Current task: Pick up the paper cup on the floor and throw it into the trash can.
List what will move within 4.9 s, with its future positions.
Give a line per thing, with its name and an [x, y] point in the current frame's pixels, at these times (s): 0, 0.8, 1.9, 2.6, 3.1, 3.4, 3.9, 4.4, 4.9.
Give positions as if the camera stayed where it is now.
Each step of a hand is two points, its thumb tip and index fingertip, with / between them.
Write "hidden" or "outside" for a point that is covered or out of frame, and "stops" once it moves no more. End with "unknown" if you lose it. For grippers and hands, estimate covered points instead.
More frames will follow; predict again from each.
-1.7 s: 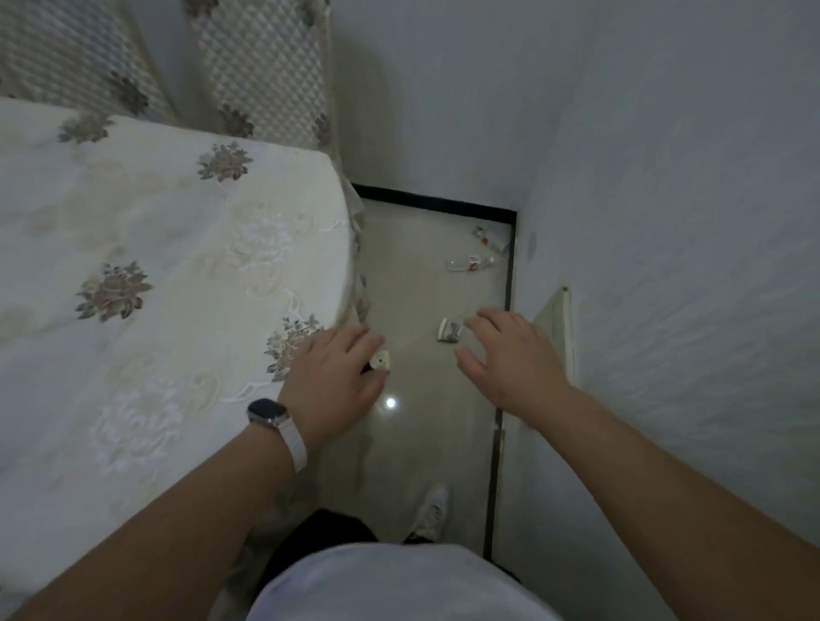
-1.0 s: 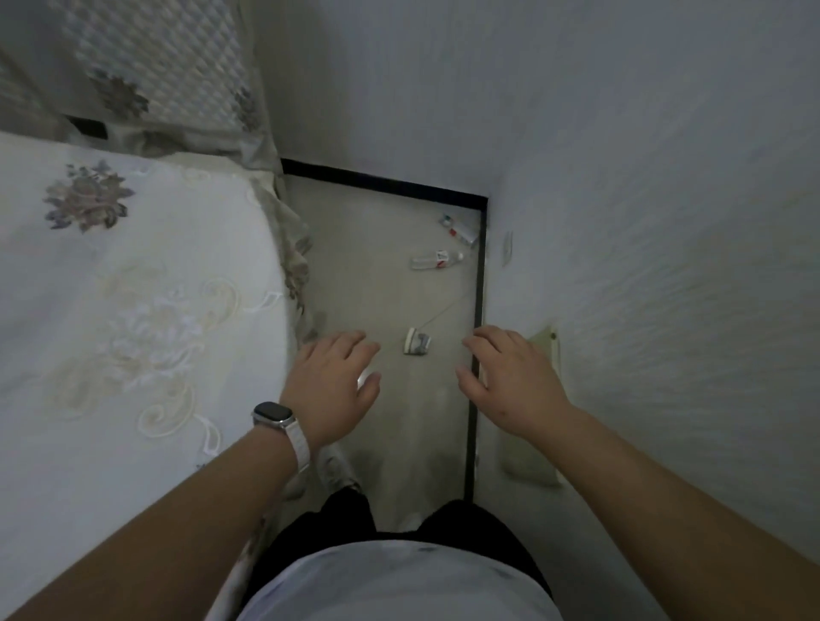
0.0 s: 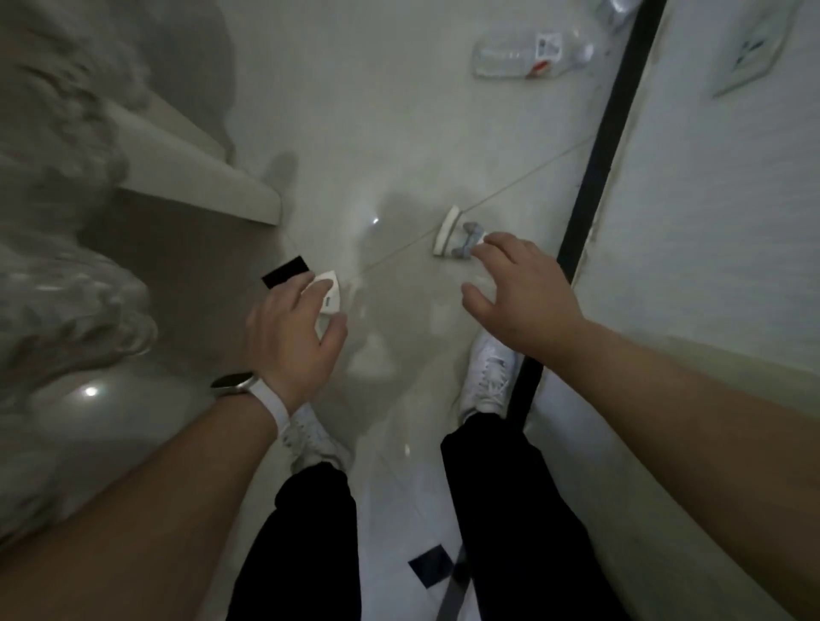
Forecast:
white paper cup with green print: [324, 293] [327, 293] [358, 284] hidden hidden hidden hidden hidden hidden
paper cup with gray pattern and striped band: [461, 237] [451, 236] [442, 257] outside hidden hidden hidden hidden hidden
left hand: [338, 316]/[326, 290] [344, 308]/[324, 284] [367, 290]/[356, 289] unknown
right hand: [468, 286]/[478, 253] [448, 246]/[462, 219] [443, 263]/[452, 252] outside unknown

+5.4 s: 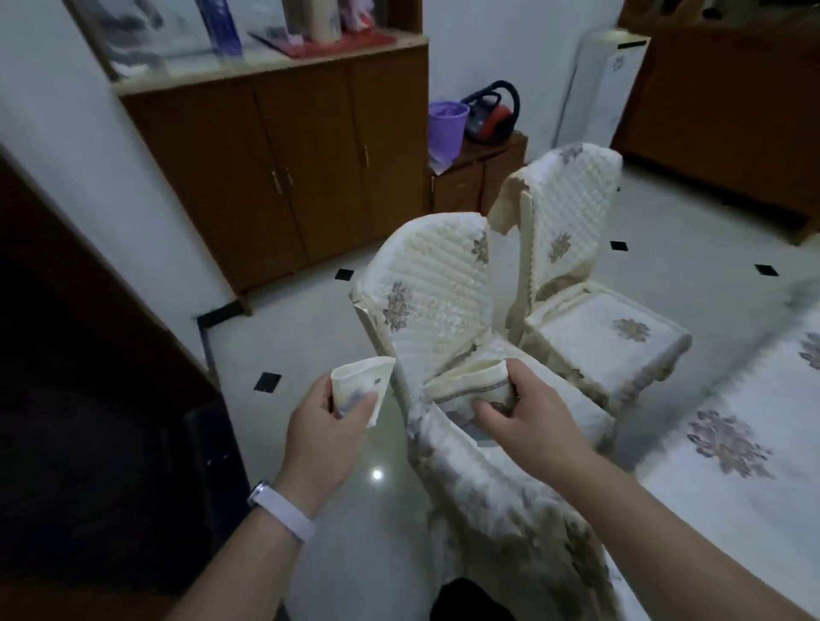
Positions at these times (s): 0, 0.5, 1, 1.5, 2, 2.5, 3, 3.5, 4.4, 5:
white paper cup with green print: [360, 388] [263, 266] [177, 240] [169, 193] [210, 137] [286, 110] [331, 87] [400, 86] [532, 80] [606, 76]
paper cup with gray pattern and striped band: [471, 398] [342, 256] [248, 230] [228, 184] [256, 139] [318, 120] [352, 93] [427, 106] [550, 98] [623, 93]
left hand: [370, 394]/[366, 384] [271, 269]/[268, 257] [185, 241]/[180, 235] [174, 195]/[170, 191] [216, 140]/[212, 133] [288, 112]/[289, 107] [333, 89]/[334, 84] [401, 88]/[404, 83] [533, 83]/[534, 79] [606, 75]/[610, 77]
right hand: [479, 403]/[479, 388] [348, 260]/[344, 246] [252, 230]/[249, 221] [232, 185]/[229, 175] [261, 142]/[257, 130] [321, 123]/[320, 114] [353, 94]/[356, 89] [428, 107]/[432, 103] [551, 100]/[555, 94] [624, 94]/[629, 90]

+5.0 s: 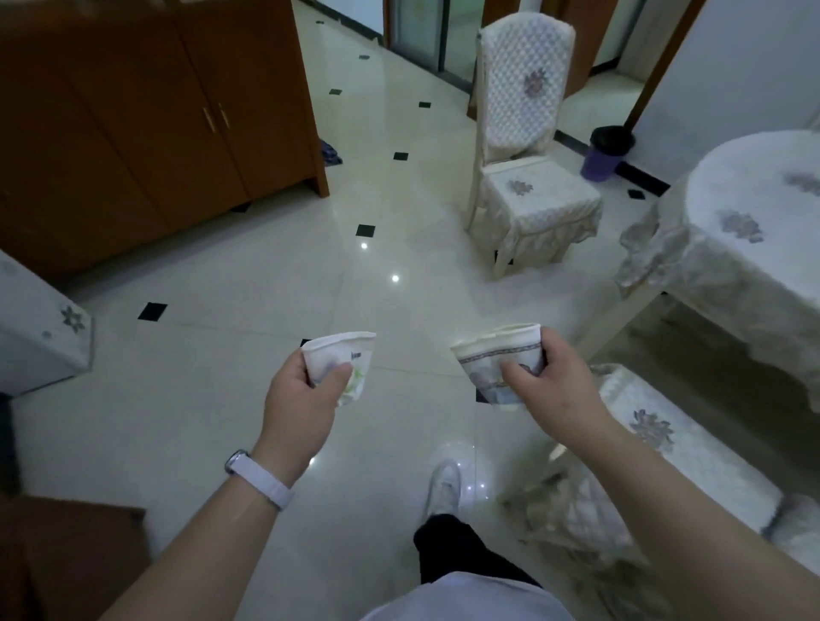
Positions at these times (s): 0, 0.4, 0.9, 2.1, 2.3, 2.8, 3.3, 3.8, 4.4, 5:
white paper cup with green print: [338, 364] [373, 204] [377, 136] [377, 12] [385, 12] outside outside outside outside outside
paper cup with gray pattern and striped band: [500, 362] [483, 224] [464, 157] [421, 27] [427, 19] [412, 4] outside outside outside outside
left hand: [346, 366]/[343, 355] [375, 208]/[375, 198] [380, 137]/[381, 129] [379, 12]/[379, 8] [387, 15]/[388, 7] outside outside outside outside outside
right hand: [504, 362]/[510, 350] [487, 225]/[489, 212] [468, 157]/[469, 146] [423, 28]/[425, 22] [429, 20]/[430, 13] [414, 4]/[415, 1] outside outside outside outside

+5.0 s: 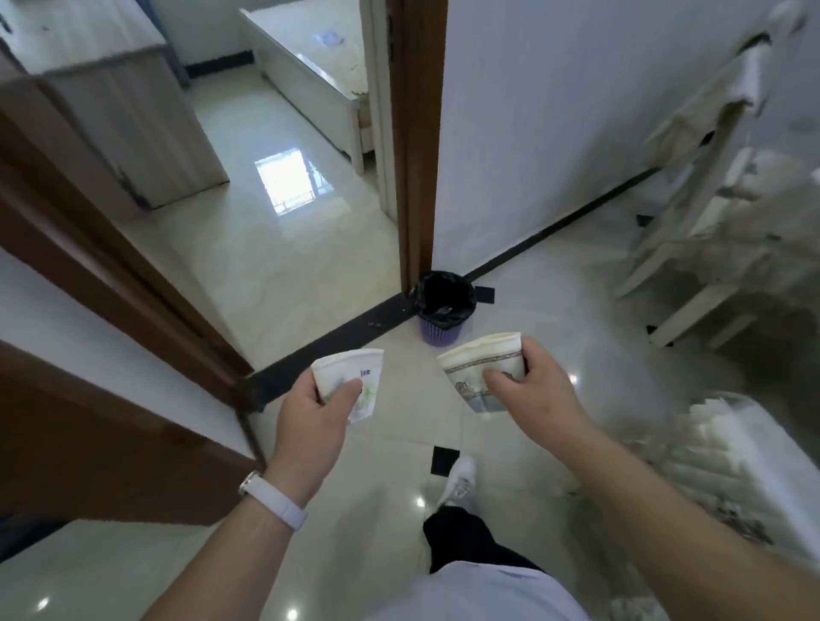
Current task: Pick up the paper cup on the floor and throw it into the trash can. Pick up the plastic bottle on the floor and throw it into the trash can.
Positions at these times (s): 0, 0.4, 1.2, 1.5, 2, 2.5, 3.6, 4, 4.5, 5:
white paper cup with green print: [348, 382] [407, 243] [431, 177] [426, 178] [442, 248] [438, 295] hidden hidden hidden hidden
paper cup with gray pattern and striped band: [483, 371] [508, 242] [514, 190] [488, 189] [474, 253] [457, 291] hidden hidden hidden hidden
left hand: [354, 381]/[347, 368] [412, 244]/[411, 237] [434, 178]/[434, 173] [429, 180]/[430, 172] [444, 247]/[444, 244] [437, 294]/[438, 296] [482, 196]/[492, 189] [532, 182]/[551, 173] [637, 290]/[674, 292] outside
right hand: [490, 372]/[491, 352] [510, 241]/[515, 226] [517, 189]/[521, 182] [490, 190]/[494, 182] [474, 253]/[479, 251] [456, 290]/[461, 291] [501, 213]/[513, 215] [555, 202]/[580, 203] [656, 325]/[701, 348] outside

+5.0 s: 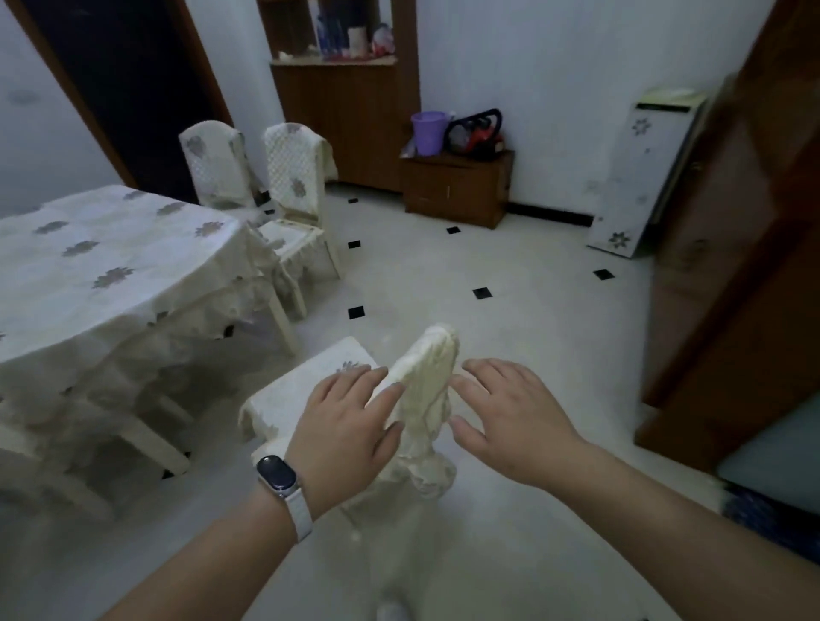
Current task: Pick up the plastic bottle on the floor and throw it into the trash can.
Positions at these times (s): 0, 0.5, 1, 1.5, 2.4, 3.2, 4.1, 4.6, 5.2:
left hand: [396, 425]/[394, 391] [483, 285]/[481, 276] [545, 247]/[543, 239] [541, 201]/[531, 200] [453, 140]/[449, 140] [407, 114]/[401, 114] [353, 103]/[349, 100] [344, 94]/[340, 96] [318, 95]/[314, 96]
right hand: [458, 417]/[464, 390] [523, 293]/[532, 284] [576, 249]/[581, 241] [578, 194]/[577, 197] [476, 134]/[478, 130] [422, 107]/[420, 107] [367, 92]/[366, 91] [355, 89]/[353, 90] [328, 89]/[326, 91]

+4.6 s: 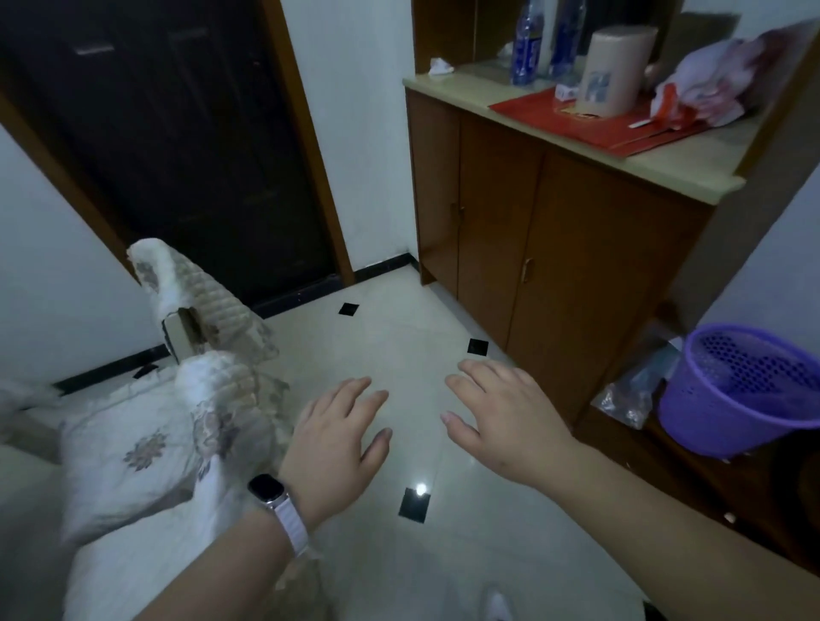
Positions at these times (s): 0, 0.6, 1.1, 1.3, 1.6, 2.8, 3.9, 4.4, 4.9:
left hand: [383, 432]/[377, 403] [358, 292]/[353, 282] [276, 226]/[274, 220] [253, 219]/[249, 217] [243, 215]/[237, 208] [136, 162]/[132, 164] outside outside outside
right hand: [447, 415]/[451, 383] [402, 274]/[405, 265] [311, 209]/[318, 209] [289, 201]/[297, 202] [267, 189]/[271, 192] [150, 148]/[147, 149] outside outside outside

